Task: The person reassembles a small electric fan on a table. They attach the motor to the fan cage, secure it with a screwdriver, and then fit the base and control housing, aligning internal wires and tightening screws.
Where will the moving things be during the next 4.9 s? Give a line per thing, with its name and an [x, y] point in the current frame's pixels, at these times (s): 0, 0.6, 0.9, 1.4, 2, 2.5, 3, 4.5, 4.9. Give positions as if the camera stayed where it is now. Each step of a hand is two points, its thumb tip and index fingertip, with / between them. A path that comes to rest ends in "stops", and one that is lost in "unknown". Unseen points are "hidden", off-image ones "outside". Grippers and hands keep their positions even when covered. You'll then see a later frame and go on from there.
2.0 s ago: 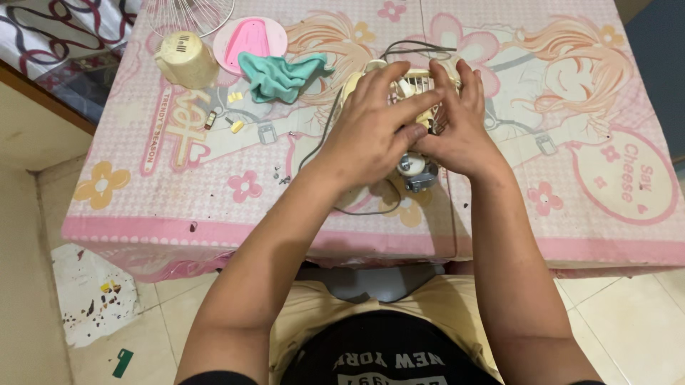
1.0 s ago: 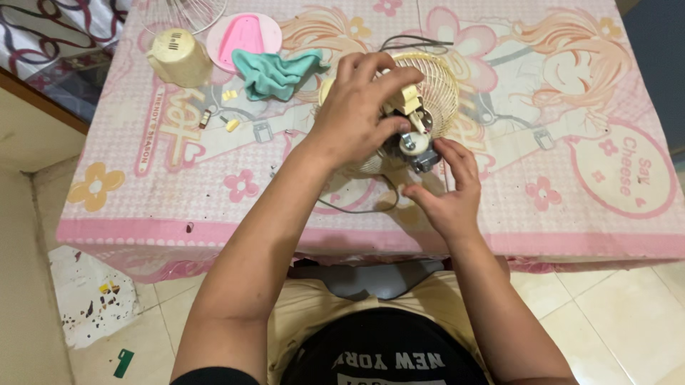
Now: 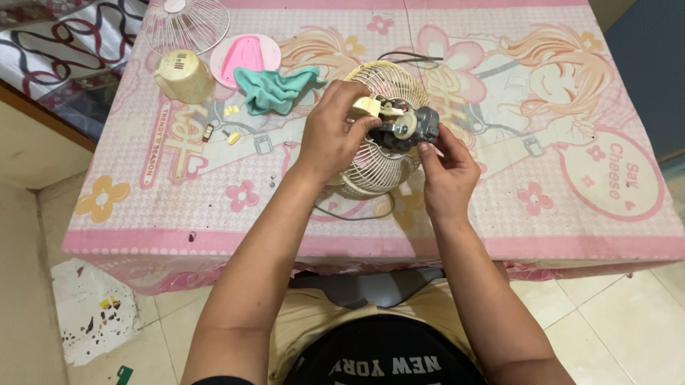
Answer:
small cream electric fan with exposed motor: [385, 128] [400, 134] [403, 131] [412, 116] [396, 115] [380, 107] [365, 105] [363, 110] [363, 110]
left hand: [376, 120]/[366, 94] [381, 126]/[365, 104] [377, 126]/[362, 104] [372, 134]/[355, 125] [345, 179]/[333, 145] [344, 175]/[330, 157] [344, 173]/[329, 153] [365, 177]/[353, 153] [373, 179]/[352, 153]
right hand: [422, 146]/[436, 123] [407, 163]/[447, 118] [424, 141]/[445, 110] [423, 132]/[444, 99] [401, 138]/[402, 103] [378, 134]/[369, 94] [368, 134]/[345, 97] [360, 151]/[339, 91] [354, 105]/[342, 82]

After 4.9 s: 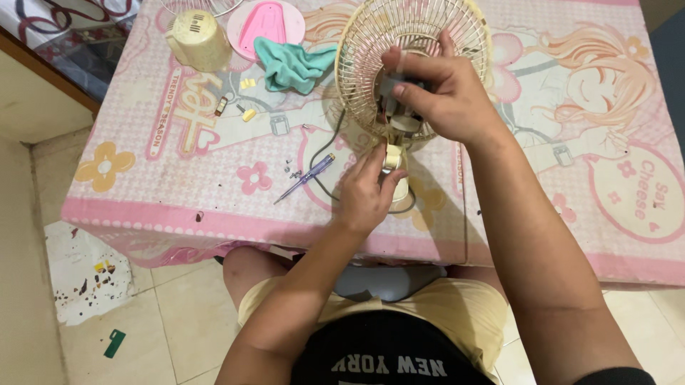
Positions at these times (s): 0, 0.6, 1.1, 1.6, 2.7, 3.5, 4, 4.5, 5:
small cream electric fan with exposed motor: [405, 96] [391, 106] [387, 110] [387, 114] [391, 119] [391, 119] [391, 119] [396, 123] [399, 125]
blue tester screwdriver: [306, 178] [306, 178] [306, 178] [306, 178] [306, 178] [289, 187] [295, 165] [302, 168] [302, 168]
left hand: [402, 171]/[384, 141] [406, 176]/[388, 147] [409, 176]/[388, 150] [407, 171]/[385, 141] [273, 122]/[267, 106] [336, 183]/[343, 176] [338, 190]/[343, 182] [401, 118]/[400, 92] [406, 110]/[401, 101]
right hand: [397, 90]/[387, 62] [402, 70]/[389, 61] [407, 66]/[392, 63] [398, 76]/[393, 60] [475, 64]/[430, 58] [436, 137]/[448, 114] [442, 126]/[453, 103] [421, 103]/[424, 94] [436, 92]/[431, 83]

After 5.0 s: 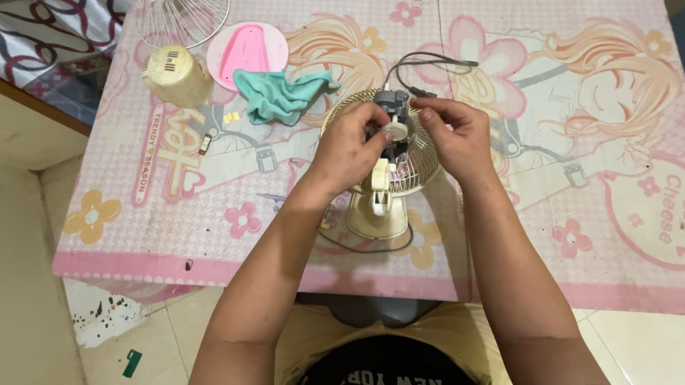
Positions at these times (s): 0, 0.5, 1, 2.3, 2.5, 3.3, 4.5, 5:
small cream electric fan with exposed motor: [383, 148] [383, 151] [382, 152] [381, 145] [378, 143] [388, 120] [393, 128] [392, 133]
left hand: [387, 136]/[382, 125] [386, 139]/[381, 128] [390, 137]/[380, 124] [376, 168]/[371, 140] [388, 228]/[373, 166] [381, 219]/[374, 186] [380, 212]/[381, 181] [376, 205]/[380, 185]
right hand: [421, 111]/[416, 101] [412, 101]/[409, 82] [395, 146]/[402, 92] [399, 131]/[400, 91] [387, 141]/[392, 92] [388, 163]/[395, 97] [386, 176]/[398, 137] [392, 181]/[396, 154]

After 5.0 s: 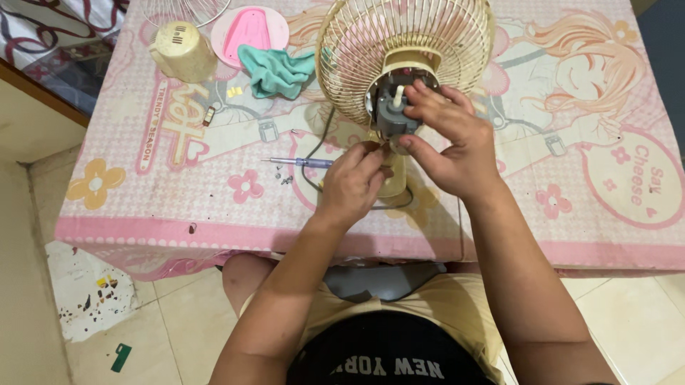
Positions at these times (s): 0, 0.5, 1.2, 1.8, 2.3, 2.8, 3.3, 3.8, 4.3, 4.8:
bolt with cream plastic knob: hidden hidden [329, 185] [345, 161] [358, 146] [371, 145] [371, 153] stops
left hand: [384, 170]/[388, 149] [380, 176]/[384, 145] [318, 174]/[317, 166] [349, 167]/[348, 152] [362, 149]/[361, 139] [367, 142]/[375, 136] [370, 157]/[374, 148] [367, 163]/[373, 158] [367, 154]/[367, 148] [366, 147]/[367, 144]
right hand: [402, 140]/[407, 113] [407, 131]/[408, 103] [409, 124]/[416, 101] [405, 126]/[413, 103] [404, 125]/[412, 100] [403, 125]/[410, 102] [401, 126]/[407, 103] [400, 127]/[407, 103] [399, 128]/[407, 105] [402, 122]/[409, 97]

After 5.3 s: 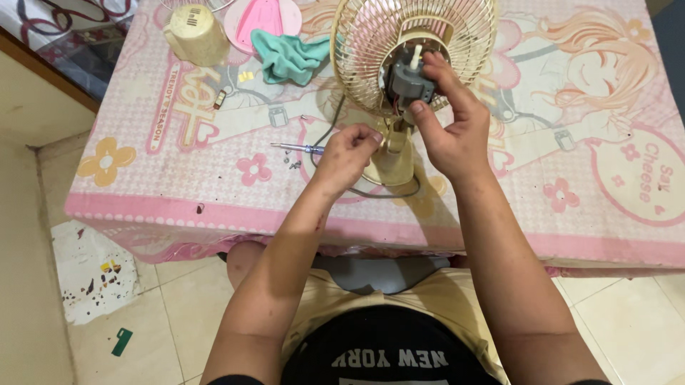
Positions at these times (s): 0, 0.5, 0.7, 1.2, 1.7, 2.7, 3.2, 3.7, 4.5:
left hand: [378, 137]/[379, 140] [380, 139]/[380, 132] [369, 145]/[369, 136] [289, 163]/[292, 155] [329, 164]/[326, 158] [382, 127]/[381, 126] stops
right hand: [417, 104]/[424, 69] [443, 107]/[446, 46] [472, 107]/[450, 45] [454, 132]/[449, 124] [406, 171]/[406, 165] [411, 137]/[408, 133] stops

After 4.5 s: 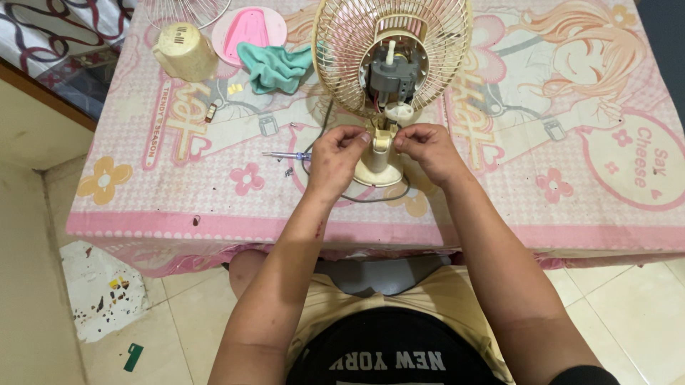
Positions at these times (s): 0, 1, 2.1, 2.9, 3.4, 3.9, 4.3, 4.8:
left hand: [367, 136]/[366, 134] [366, 138]/[367, 135] [368, 144]/[370, 131] [371, 141]/[371, 147] stops

